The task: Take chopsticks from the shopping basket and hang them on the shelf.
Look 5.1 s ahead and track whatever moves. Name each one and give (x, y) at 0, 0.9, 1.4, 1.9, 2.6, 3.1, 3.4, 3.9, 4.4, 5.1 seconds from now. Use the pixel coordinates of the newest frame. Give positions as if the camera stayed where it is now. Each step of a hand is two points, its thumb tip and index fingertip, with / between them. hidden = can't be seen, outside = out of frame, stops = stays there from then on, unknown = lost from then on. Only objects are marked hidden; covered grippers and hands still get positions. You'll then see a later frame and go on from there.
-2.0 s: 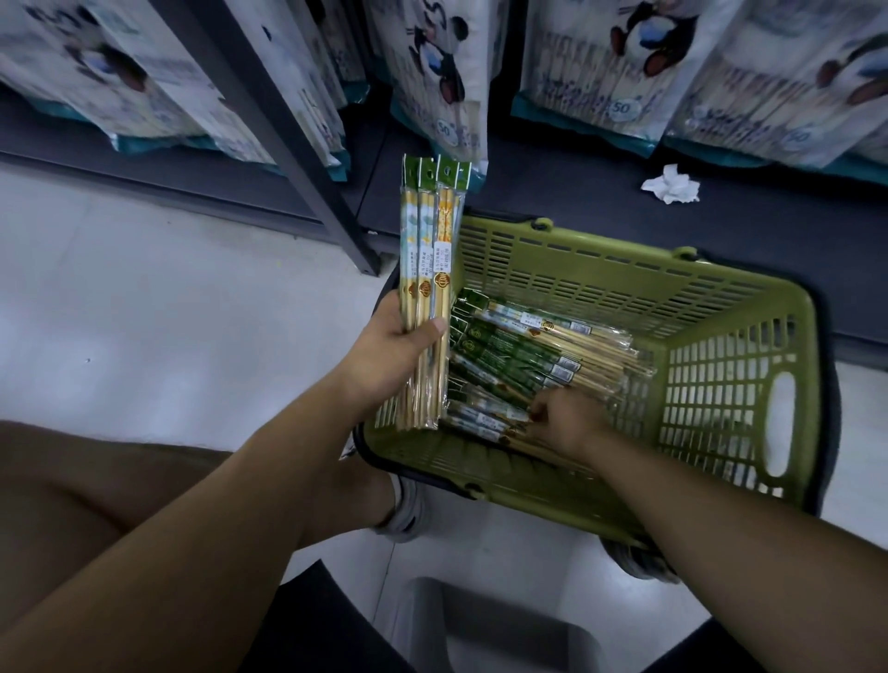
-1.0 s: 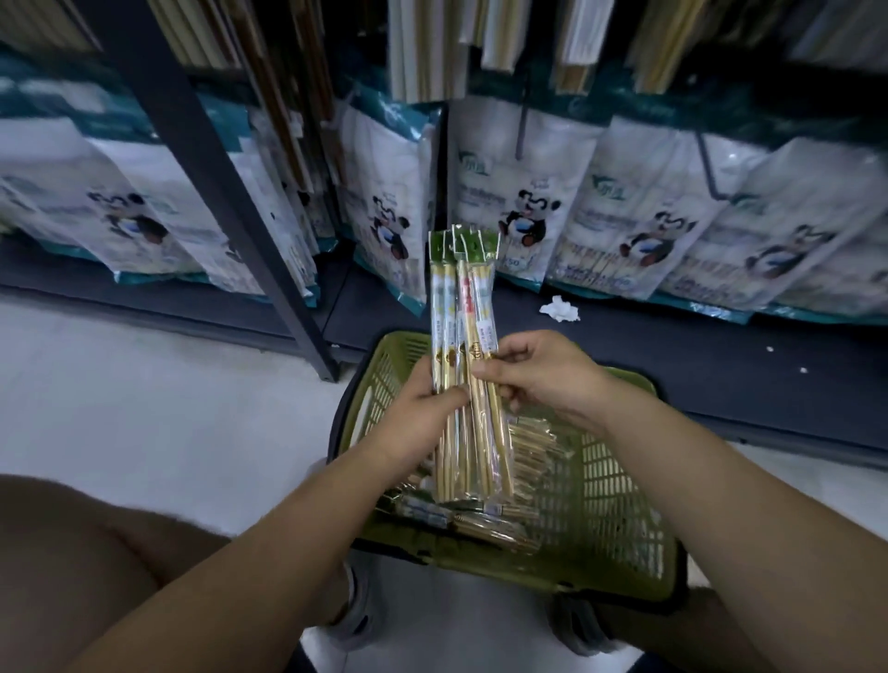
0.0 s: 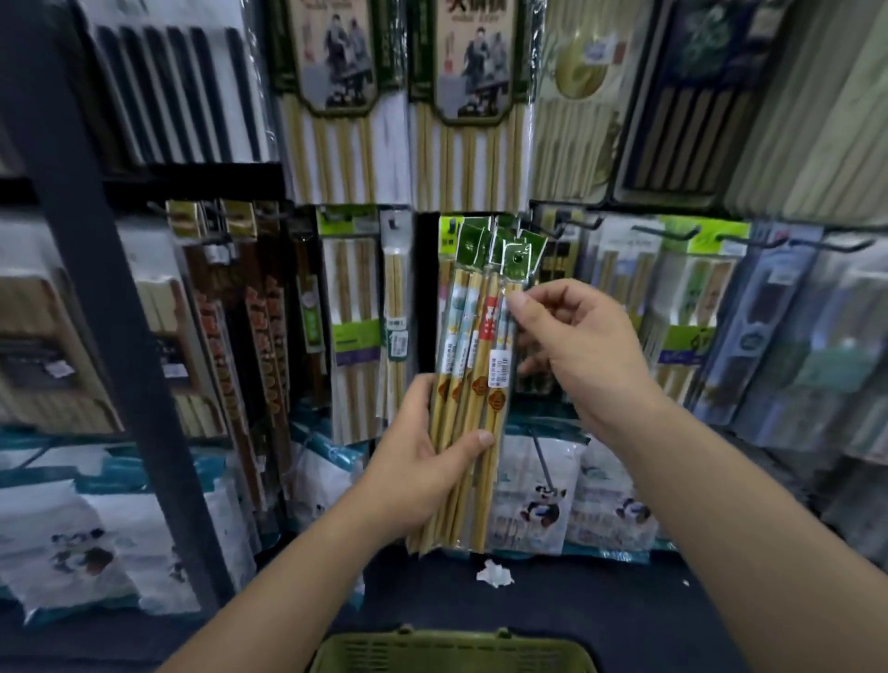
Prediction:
bunch of green-topped chopstick packs: (421, 493) (422, 361) (421, 359) (424, 360) (426, 368) (416, 365) (415, 364) (420, 366) (426, 369) (412, 365)
blue-patterned chopstick pack: (497, 391) (514, 354) (508, 353) (487, 330) hidden hidden hidden hidden hidden hidden
red-patterned chopstick pack: (441, 488) (441, 356) (441, 355) (448, 357) (462, 357) (483, 350) (498, 354) (502, 354) (491, 336) hidden
blue-patterned chopstick pack: hidden hidden hidden hidden hidden hidden (439, 361) (444, 362) (458, 369) (501, 356)
orange-patterned chopstick pack: hidden hidden hidden hidden (443, 352) (422, 352) (423, 352) (428, 355) (443, 359) (424, 353)
right hand: (511, 299)/(514, 308) (526, 237)/(510, 257) (522, 240)/(512, 268) (518, 245)/(515, 264) (466, 260)/(476, 258) (507, 239)/(500, 250) (516, 233)/(498, 264) (517, 235)/(511, 283) (481, 239)/(477, 264) (524, 233)/(516, 281)

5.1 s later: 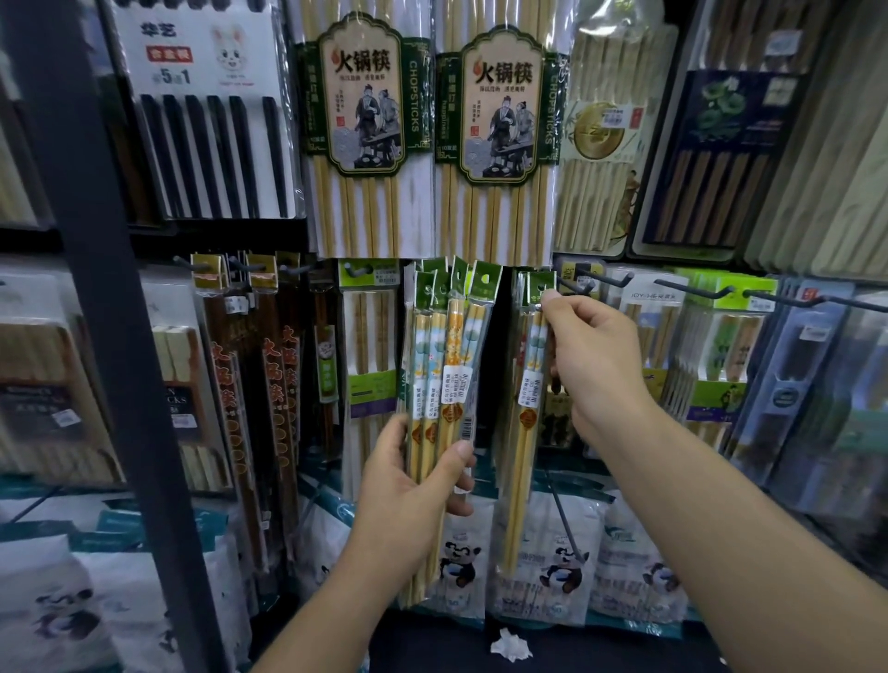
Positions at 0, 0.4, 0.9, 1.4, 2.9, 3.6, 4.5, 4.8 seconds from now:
bunch of green-topped chopstick packs: (436, 427) (438, 425) (442, 425) (439, 430) (455, 437) (430, 431) (442, 442) (438, 441)
blue-patterned chopstick pack: (527, 416) (514, 413) (519, 397) (524, 402) hidden hidden hidden hidden
blue-patterned chopstick pack: (459, 413) (463, 413) (470, 412) (495, 417) (523, 406) hidden hidden hidden
orange-patterned chopstick pack: (448, 415) (452, 415) (458, 415) (458, 416) (480, 432) (524, 412) (520, 408) hidden
green-backed chopstick pack: hidden hidden hidden hidden hidden hidden (472, 439) (498, 437)
left hand: (469, 448)/(413, 388) (471, 451)/(421, 396) (472, 445)/(434, 408) (479, 444)/(467, 419) (506, 476)/(452, 410) (452, 428)/(450, 447) (476, 440)/(476, 449) (461, 430)/(469, 442)
right hand: (550, 291)/(542, 339) (547, 292)/(539, 327) (548, 300)/(535, 321) (545, 294)/(518, 314) (510, 305)/(500, 321) (549, 290)/(538, 321) (509, 315)/(505, 326) (543, 302)/(525, 310)

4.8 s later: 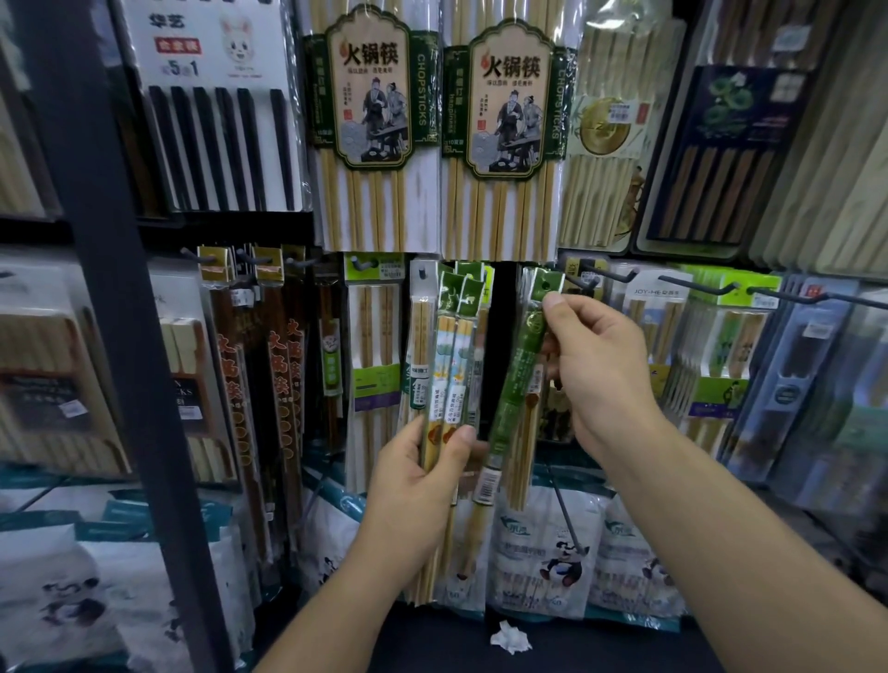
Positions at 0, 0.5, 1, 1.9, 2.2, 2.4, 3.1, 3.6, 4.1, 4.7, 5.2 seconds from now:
bunch of green-topped chopstick packs: (443, 433) (442, 432) (444, 431) (458, 439) (466, 441) (465, 440) (444, 430) (457, 433) stops
green-backed chopstick pack: (502, 430) (536, 415) (535, 414) (527, 406) (527, 406) (527, 406) hidden hidden hidden hidden hidden
green-backed chopstick pack: hidden hidden hidden (479, 436) (490, 437) (494, 436) (532, 417) (515, 394) (521, 402) hidden hidden
blue-patterned chopstick pack: hidden hidden hidden hidden hidden hidden (454, 433) (471, 435) (487, 433) (524, 402) (524, 400)
left hand: (466, 423)/(474, 435) (463, 423)/(473, 435) (465, 423)/(473, 436) (488, 439)/(492, 450) (491, 437)/(502, 440) (492, 436)/(497, 442) (476, 429)/(471, 457) (474, 429)/(481, 449) (480, 426)/(497, 440) (467, 424)/(489, 434) (468, 426)/(488, 424)
right hand: (548, 296)/(530, 304) (553, 284)/(543, 315) (554, 286)/(548, 322) (505, 313)/(501, 323) (516, 316)/(510, 323) (516, 309)/(514, 323) (553, 289)/(554, 332) (544, 300)/(533, 317) (529, 305)/(519, 323) (560, 280)/(555, 320) (555, 286)/(546, 319)

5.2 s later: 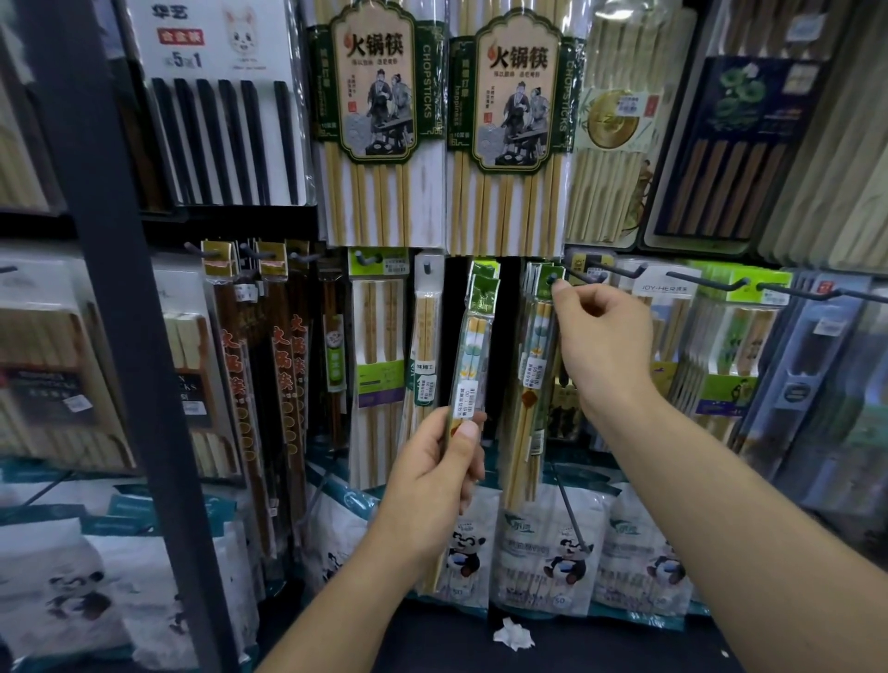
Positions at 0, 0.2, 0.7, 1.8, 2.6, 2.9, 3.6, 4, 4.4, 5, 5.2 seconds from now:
bunch of green-topped chopstick packs: (461, 427) (464, 429) (465, 420) (465, 429) (521, 409) (522, 411) (529, 385) (521, 371) (522, 371) (519, 362) (519, 362)
blue-patterned chopstick pack: (462, 430) (466, 431) (500, 423) (533, 400) hidden hidden hidden hidden hidden hidden hidden
left hand: (473, 422)/(494, 421) (483, 425)/(496, 427) (473, 421)/(495, 442) (474, 423)/(499, 419) (533, 406)/(556, 384) (531, 411)/(537, 385) (542, 329)/(523, 305) (531, 316)/(522, 299) (534, 340)/(506, 319) (378, 656)/(373, 655) outside
right hand: (562, 281)/(553, 315) (555, 288)/(548, 314) (549, 297)/(528, 315) (556, 283)/(557, 317) (567, 278)/(559, 317) (564, 279)/(558, 318) (543, 356)/(550, 314) (537, 337)/(537, 309) (545, 364)/(540, 333) outside outside

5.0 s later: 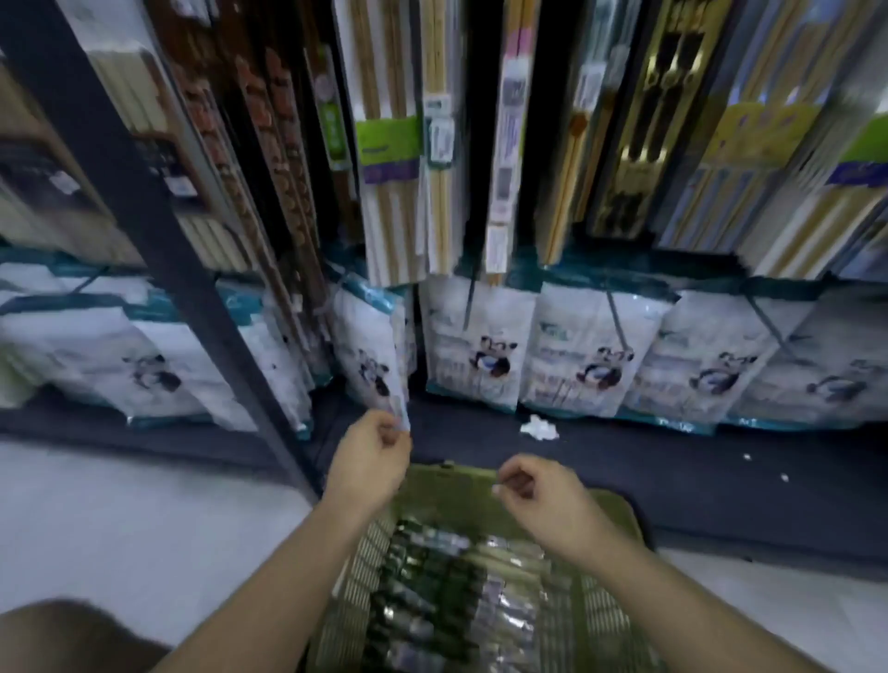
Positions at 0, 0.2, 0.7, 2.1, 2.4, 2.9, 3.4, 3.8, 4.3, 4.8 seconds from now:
bunch of green-backed chopstick packs: hidden hidden (471, 554) (391, 554) (349, 540) (347, 529) (356, 548) (383, 554) (335, 544) (344, 540)
green-backed chopstick pack: hidden hidden hidden hidden hidden hidden (459, 556) (404, 544) (346, 549) (356, 542)
left hand: (403, 430)/(399, 430) (365, 527)/(337, 522) (359, 556)/(339, 557) (390, 531)/(402, 525) (349, 515)/(356, 520) (356, 529)/(360, 526) (365, 540)/(369, 531) (386, 531)/(391, 510) (350, 522)/(348, 519) (351, 534)/(354, 517)
right hand: (493, 492)/(496, 490) (486, 586)/(484, 580) (463, 586)/(472, 548) (382, 570)/(394, 579) (425, 577)/(429, 565) (459, 583)/(467, 564) (451, 561)/(458, 550) (388, 541)/(401, 526) (444, 562)/(445, 555) (446, 612)/(455, 578)

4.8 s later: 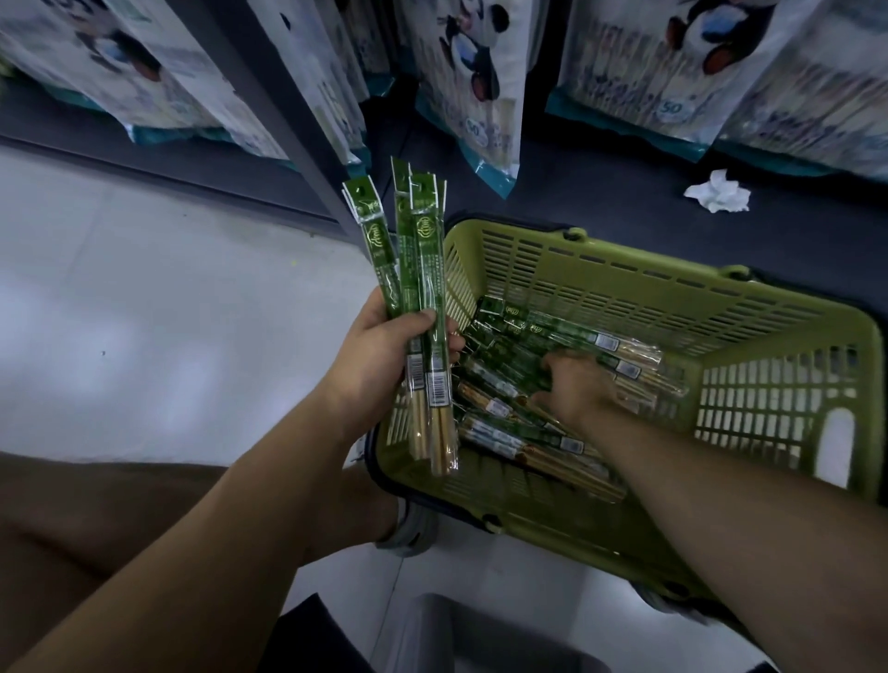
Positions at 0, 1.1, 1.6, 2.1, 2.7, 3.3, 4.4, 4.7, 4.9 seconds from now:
bunch of green-backed chopstick packs: (419, 322) (438, 329) (535, 345) (793, 150) hidden hidden hidden hidden hidden
green-backed chopstick pack: (436, 326) (454, 332) hidden hidden hidden hidden hidden hidden hidden
blue-patterned chopstick pack: hidden (566, 347) (602, 319) outside hidden hidden hidden hidden hidden
left hand: (429, 316)/(433, 293) (452, 320)/(454, 316) (572, 336)/(562, 280) (863, 192)/outside unknown
right hand: (531, 398)/(544, 365) (532, 338)/(543, 345) (548, 294)/(582, 317) unknown

